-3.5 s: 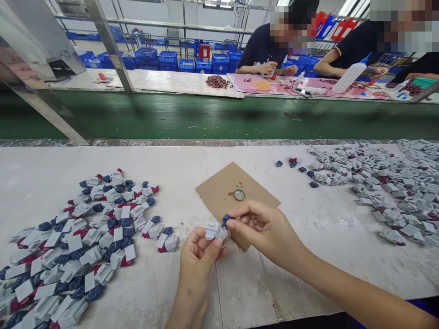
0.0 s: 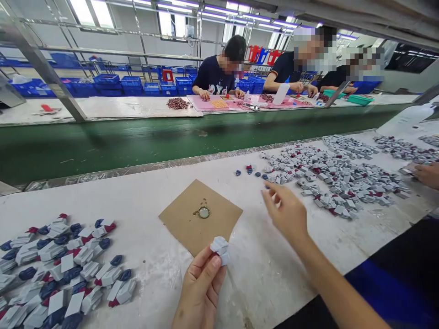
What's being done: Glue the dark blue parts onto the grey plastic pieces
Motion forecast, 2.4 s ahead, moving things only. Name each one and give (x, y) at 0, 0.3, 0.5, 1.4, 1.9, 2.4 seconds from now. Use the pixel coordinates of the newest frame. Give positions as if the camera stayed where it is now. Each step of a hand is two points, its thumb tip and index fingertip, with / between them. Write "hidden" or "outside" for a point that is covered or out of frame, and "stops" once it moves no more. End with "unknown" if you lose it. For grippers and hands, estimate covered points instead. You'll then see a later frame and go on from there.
grey plastic piece: (220, 249) (210, 251) (189, 254) (184, 258) (183, 258) (186, 263)
small dark blue part: (268, 186) (256, 191) (248, 195) (202, 215) (203, 213) (195, 245)
left hand: (220, 254)/(212, 242) (207, 254)/(203, 246) (194, 258)/(188, 249) (187, 261)/(184, 256) (186, 260)/(184, 256) (194, 264)/(189, 260)
right hand: (261, 196)/(260, 186) (268, 186)/(266, 187) (261, 191)/(255, 190) (209, 212)/(200, 216) (203, 213)/(198, 213) (197, 246)/(187, 243)

